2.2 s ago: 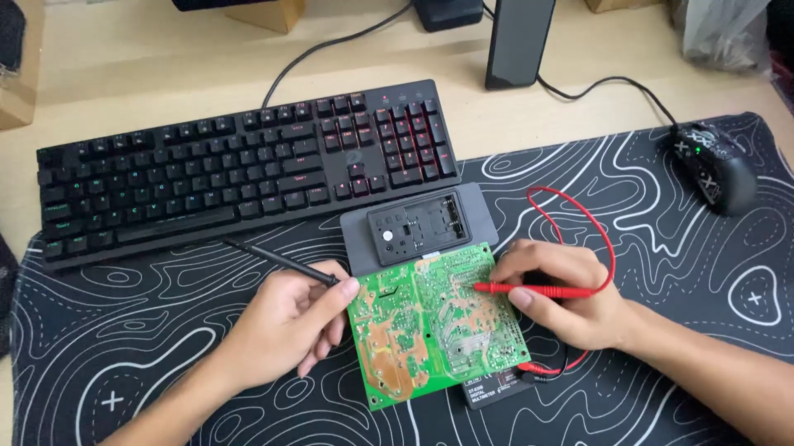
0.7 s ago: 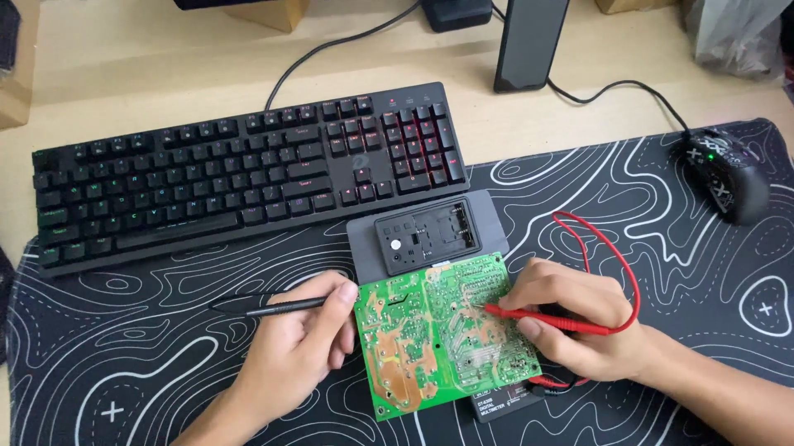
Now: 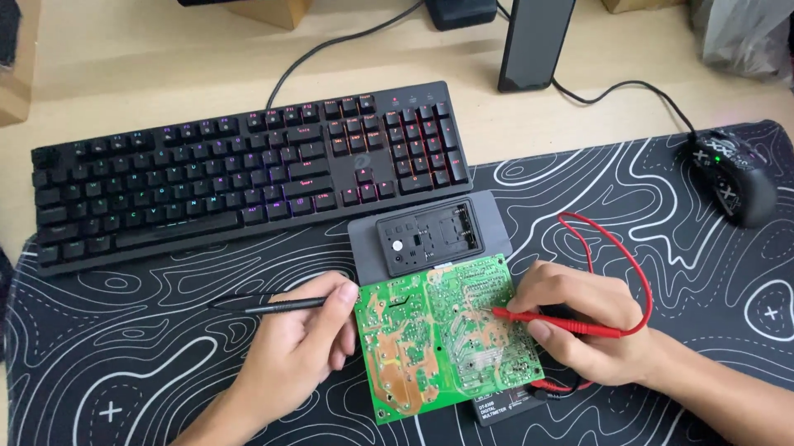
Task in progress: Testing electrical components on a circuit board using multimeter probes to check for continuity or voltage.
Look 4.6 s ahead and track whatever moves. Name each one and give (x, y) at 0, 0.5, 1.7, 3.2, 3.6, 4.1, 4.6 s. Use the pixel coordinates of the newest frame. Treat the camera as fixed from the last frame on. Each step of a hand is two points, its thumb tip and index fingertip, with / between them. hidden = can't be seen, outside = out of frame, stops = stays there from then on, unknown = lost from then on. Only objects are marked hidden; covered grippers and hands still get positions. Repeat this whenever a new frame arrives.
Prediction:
red multimeter probe: (556, 323) (551, 321) (551, 319) (565, 309) stops
right hand: (533, 320)/(516, 315) (526, 319)/(511, 311) (526, 315)/(512, 310) (539, 303)/(524, 302) (543, 300)/(529, 299) (545, 303)/(528, 297) (543, 299)/(526, 292)

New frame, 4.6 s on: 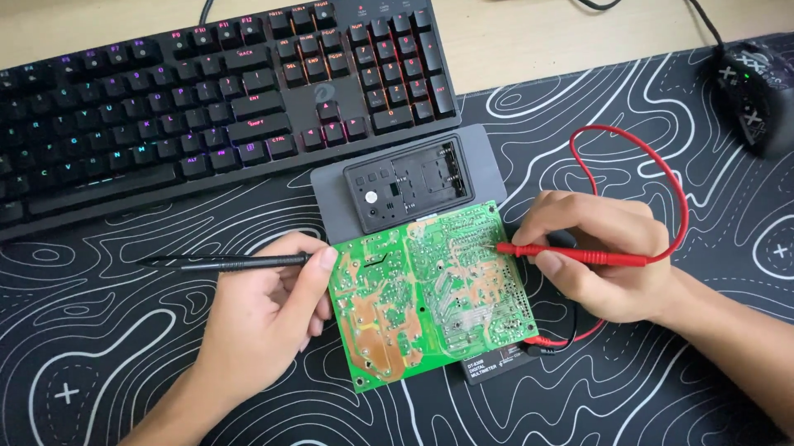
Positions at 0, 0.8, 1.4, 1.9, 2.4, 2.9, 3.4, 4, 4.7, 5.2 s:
red multimeter probe: (571, 255) (582, 249) (571, 253) (537, 253) (540, 250) (542, 244) (551, 238) (559, 232) (563, 229) (567, 224)
black multimeter probe: (242, 263) (243, 263) (243, 263) (244, 263) (249, 262) (254, 261) stops
right hand: (540, 250)/(520, 242) (550, 243)/(530, 235) (539, 248)/(521, 237) (510, 261)/(490, 241) (512, 256)/(489, 238) (511, 250)/(492, 236) (523, 242)/(504, 233) (531, 233)/(512, 230) (535, 231)/(517, 228) (538, 226)/(521, 223)

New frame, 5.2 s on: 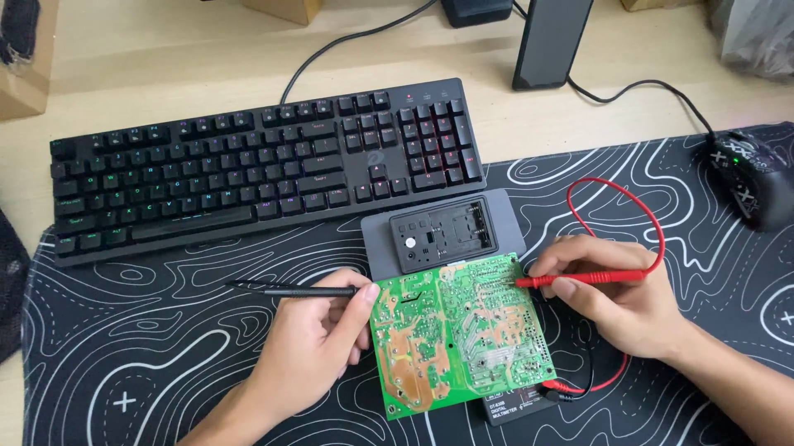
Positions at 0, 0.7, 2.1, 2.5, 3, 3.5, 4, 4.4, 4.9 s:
red multimeter probe: (581, 279) (586, 276) (590, 270) (584, 273) (582, 280) (568, 284) (572, 278) (581, 270) (587, 262)
right hand: (555, 279)/(540, 276) (561, 277)/(544, 274) (566, 271)/(549, 271) (561, 274)/(542, 274) (558, 281)/(539, 280) (545, 290)/(524, 286) (552, 279)/(533, 281) (560, 267)/(539, 274) (565, 255)/(551, 273)

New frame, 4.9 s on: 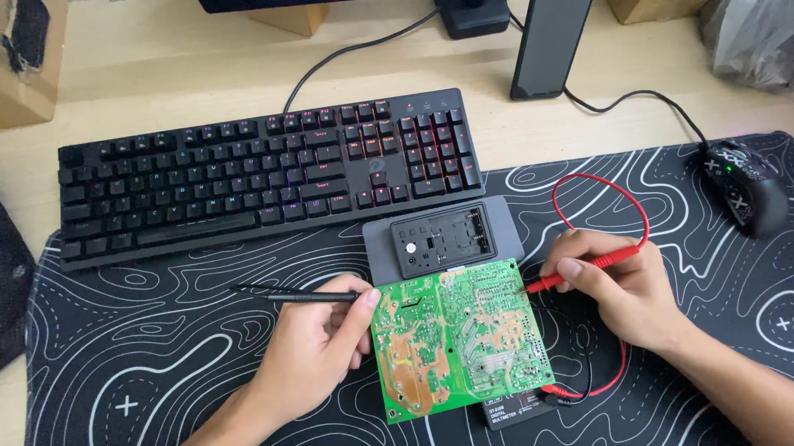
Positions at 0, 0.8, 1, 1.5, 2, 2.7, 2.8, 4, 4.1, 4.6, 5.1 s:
red multimeter probe: (583, 268) (576, 282) (580, 279) (581, 285) (571, 290) (580, 279) (581, 278) (587, 273) (587, 271) (590, 265) (584, 281)
right hand: (561, 261)/(548, 278) (540, 295)/(539, 286) (544, 292)/(546, 283) (544, 296)/(547, 292) (534, 300)/(535, 293) (542, 290)/(545, 284) (542, 288)/(546, 286) (550, 280)/(553, 283) (551, 279)/(554, 282) (553, 271)/(559, 277) (547, 291)/(551, 296)

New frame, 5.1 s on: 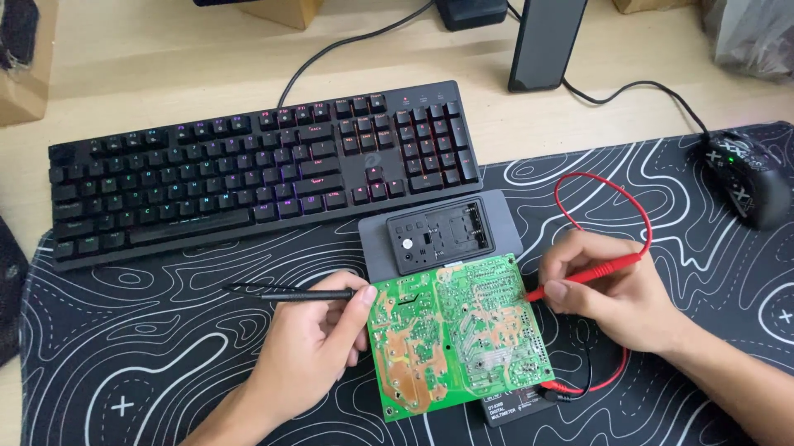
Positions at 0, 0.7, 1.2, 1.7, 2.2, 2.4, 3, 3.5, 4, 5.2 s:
red multimeter probe: (583, 276) (584, 304) (581, 302) (572, 297) (556, 309) (553, 314) (544, 329) (531, 352) (520, 349) (538, 323)
right hand: (546, 286)/(550, 291) (544, 318)/(556, 321) (543, 313)/(550, 319) (535, 309)/(538, 305) (519, 328)/(516, 313) (516, 327)/(509, 314) (516, 342)/(501, 323) (512, 367)/(487, 348) (504, 359)/(481, 338) (516, 332)/(495, 313)

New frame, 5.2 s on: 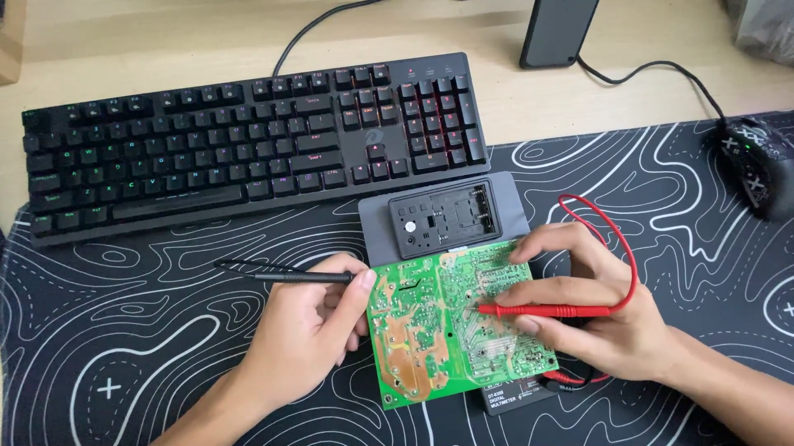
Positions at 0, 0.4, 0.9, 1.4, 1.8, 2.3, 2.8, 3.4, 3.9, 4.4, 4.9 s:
red multimeter probe: (546, 311) (548, 301) (554, 295) (558, 290) (562, 289) (567, 284) (572, 281) (577, 278) (581, 273) (585, 272) (586, 269)
right hand: (523, 320)/(500, 300) (525, 312)/(507, 290) (527, 307)/(515, 288) (530, 302)/(515, 286) (533, 301)/(518, 284) (537, 293)/(523, 279) (542, 287)/(530, 280) (547, 283)/(532, 276) (551, 278)/(536, 271) stops

